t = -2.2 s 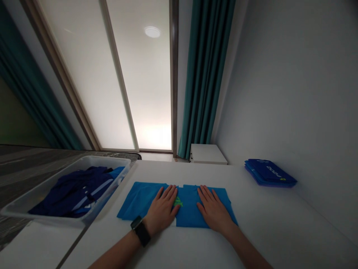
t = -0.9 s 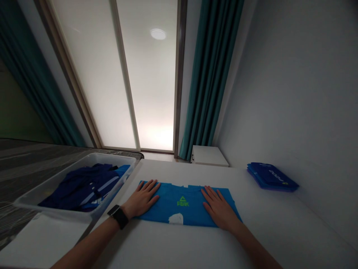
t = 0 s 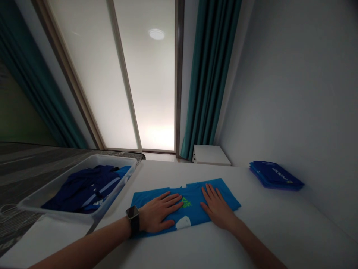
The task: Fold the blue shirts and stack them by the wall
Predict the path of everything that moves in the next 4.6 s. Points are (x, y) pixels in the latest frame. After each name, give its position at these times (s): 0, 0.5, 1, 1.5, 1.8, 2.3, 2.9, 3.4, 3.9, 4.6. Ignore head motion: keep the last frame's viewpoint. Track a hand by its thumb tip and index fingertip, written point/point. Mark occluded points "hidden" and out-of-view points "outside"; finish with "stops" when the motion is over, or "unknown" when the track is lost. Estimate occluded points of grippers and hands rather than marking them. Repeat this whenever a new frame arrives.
left hand: (175, 225)/(186, 204) (174, 232)/(189, 211) (177, 237)/(190, 210) (203, 243)/(198, 210) (210, 240)/(201, 208) (201, 228)/(196, 199) (179, 190)/(181, 180) stops
right hand: (199, 203)/(201, 188) (201, 192)/(199, 181) (196, 187)/(204, 181) (182, 180)/(186, 172) (181, 179)/(182, 171) (184, 181)/(185, 172) (189, 186)/(187, 178) (179, 176)/(176, 169) (179, 173)/(179, 165) (191, 170)/(197, 164)

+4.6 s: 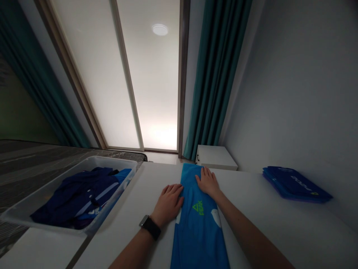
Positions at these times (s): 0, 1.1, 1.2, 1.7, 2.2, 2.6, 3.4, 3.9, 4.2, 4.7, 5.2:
left hand: (183, 197)/(186, 188) (183, 196)/(185, 186) (181, 192)/(182, 182) (194, 174)/(196, 167) (190, 172)/(189, 165) (185, 171)/(182, 164) (184, 196)/(185, 181) (176, 216)/(177, 223) (178, 221)/(178, 228) (180, 224)/(177, 228) (177, 221)/(176, 227)
right hand: (196, 175)/(203, 168) (194, 172)/(198, 165) (196, 173)/(200, 166) (200, 174)/(198, 166) (197, 174)/(198, 167) (197, 173)/(199, 167) (200, 214)/(197, 195) (205, 237)/(199, 215) (208, 237)/(201, 227) outside outside

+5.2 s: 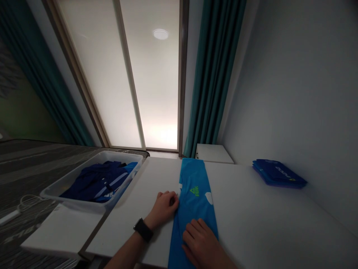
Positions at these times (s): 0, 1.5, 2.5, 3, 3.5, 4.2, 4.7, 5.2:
light blue shirt with white print: (194, 202) (194, 202) (195, 210) (196, 202) (197, 204) (200, 209) (200, 207) (200, 205)
left hand: (178, 200)/(177, 205) outside/(199, 247) (172, 251)/(187, 235) (177, 225)/(179, 217) (178, 217)/(178, 214) (180, 230)/(182, 224) (181, 222)/(186, 216) (199, 224)/(197, 201)
right hand: (182, 244)/(183, 241) outside/(195, 246) (199, 262)/(203, 266) (193, 196)/(195, 202) (191, 199)/(191, 196) (196, 197)/(198, 198) stops

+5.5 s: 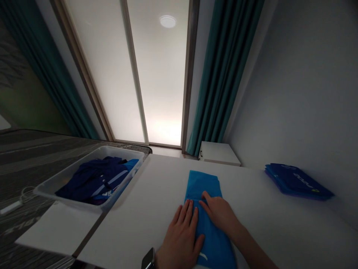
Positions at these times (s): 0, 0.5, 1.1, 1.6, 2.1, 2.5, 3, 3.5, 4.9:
left hand: (202, 236)/(200, 208) (204, 235)/(202, 208) (203, 235)/(203, 208) (192, 218)/(194, 197) (194, 233)/(201, 209) (180, 199)/(187, 191) (182, 204)/(190, 200) (181, 204)/(190, 199) (186, 249)/(194, 247)
right hand: (201, 201)/(203, 200) (205, 201)/(203, 200) (202, 220)/(201, 203) (230, 216)/(229, 200) (203, 235)/(203, 209) (203, 236)/(203, 211) (220, 210)/(218, 208) (220, 209)/(219, 213) (216, 262)/(208, 250)

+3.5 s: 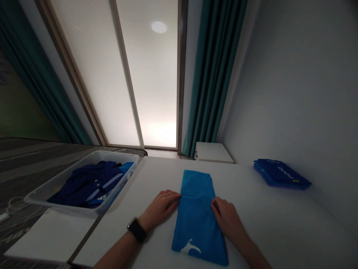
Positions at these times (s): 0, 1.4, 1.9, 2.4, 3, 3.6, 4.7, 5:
light blue shirt with white print: (199, 213) (198, 209) (199, 218) (201, 221) (201, 205) (201, 203) (205, 210) (205, 210)
left hand: (176, 203)/(184, 197) (180, 243)/(188, 240) (175, 251)/(187, 218) (180, 236)/(188, 228) (182, 213)/(179, 222) (183, 205)/(180, 217) (183, 203)/(186, 199) (183, 199)/(185, 200)
right hand: (212, 204)/(211, 208) (208, 252)/(201, 242) (211, 258)/(203, 252) unknown

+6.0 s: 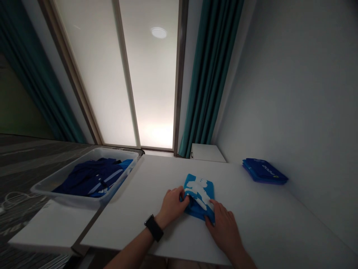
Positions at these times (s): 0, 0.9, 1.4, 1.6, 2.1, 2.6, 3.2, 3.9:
left hand: (186, 196)/(183, 200) (182, 199)/(178, 202) (179, 206)/(179, 206) (176, 206)/(178, 207) (182, 213)/(186, 200) (183, 213)/(185, 201) (182, 211)/(187, 201) (187, 213)/(199, 206)
right hand: (209, 214)/(208, 203) (214, 219)/(207, 206) (215, 222)/(208, 215) (216, 222)/(209, 219) (214, 222)/(211, 218) (216, 215)/(208, 213) (220, 220)/(210, 218) (219, 222)/(215, 222)

